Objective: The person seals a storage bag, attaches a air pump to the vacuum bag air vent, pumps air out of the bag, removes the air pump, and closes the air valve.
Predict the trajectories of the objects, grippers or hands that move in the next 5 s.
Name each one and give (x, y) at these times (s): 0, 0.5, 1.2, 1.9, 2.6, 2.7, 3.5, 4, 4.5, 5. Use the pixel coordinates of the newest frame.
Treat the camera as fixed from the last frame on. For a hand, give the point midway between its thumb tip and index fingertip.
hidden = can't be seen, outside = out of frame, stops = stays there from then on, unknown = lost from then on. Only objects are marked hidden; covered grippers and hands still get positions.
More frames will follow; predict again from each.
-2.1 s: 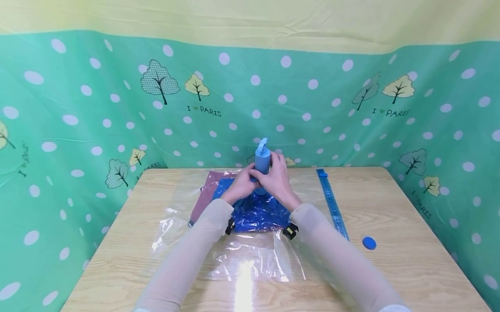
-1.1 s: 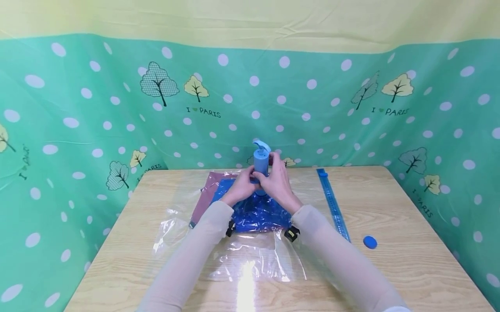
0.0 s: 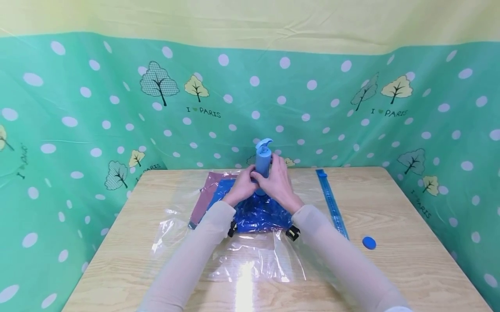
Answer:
left hand: (258, 175) (258, 176) (257, 176) (256, 176) (256, 176) (257, 177) (257, 176) (257, 176) (258, 176) (210, 181)

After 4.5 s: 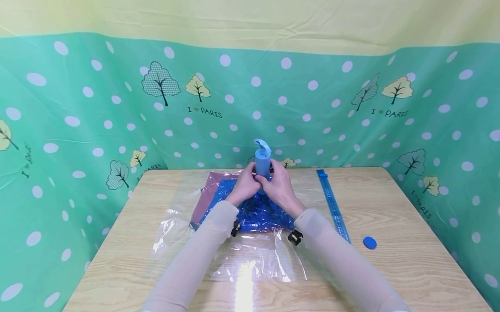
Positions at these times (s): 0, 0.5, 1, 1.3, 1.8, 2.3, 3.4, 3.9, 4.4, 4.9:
light blue hand air pump: (263, 167) (267, 168) (276, 171) (280, 173) (288, 178) (301, 182) (318, 188) (329, 189) (344, 192) (354, 195)
left hand: (259, 176) (211, 181) (152, 206) (160, 214) (162, 218) stops
right hand: (258, 168) (262, 169) (271, 172) (275, 173) (284, 179) (297, 182) (315, 189) (326, 191) (342, 193) (352, 197)

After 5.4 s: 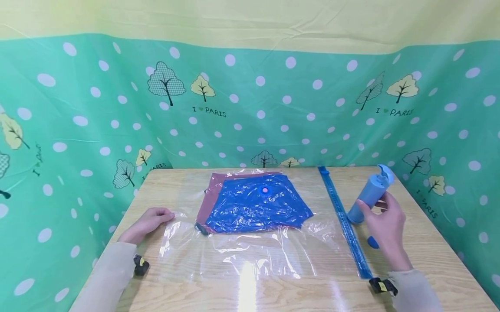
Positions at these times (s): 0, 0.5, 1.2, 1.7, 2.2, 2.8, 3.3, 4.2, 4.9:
light blue hand air pump: (370, 195) (382, 197) (389, 199) stops
round blue valve cap: (373, 243) (373, 243) (373, 243) (373, 243) (373, 242) (368, 242) (367, 241) (339, 216) (308, 204)
right hand: (367, 197) (380, 200) (388, 202) (386, 214) (366, 240) (365, 244) (364, 241) (335, 215) (304, 204)

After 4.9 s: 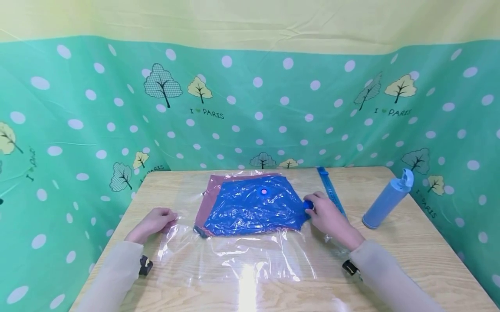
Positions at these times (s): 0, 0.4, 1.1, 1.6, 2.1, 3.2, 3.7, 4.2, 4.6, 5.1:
round blue valve cap: (308, 205) (297, 201) (287, 198) (275, 192) (265, 191) stops
right hand: (304, 206) (292, 202) (281, 199) (269, 193) (261, 192) (258, 192) (259, 192) (258, 191) (259, 193) (260, 195)

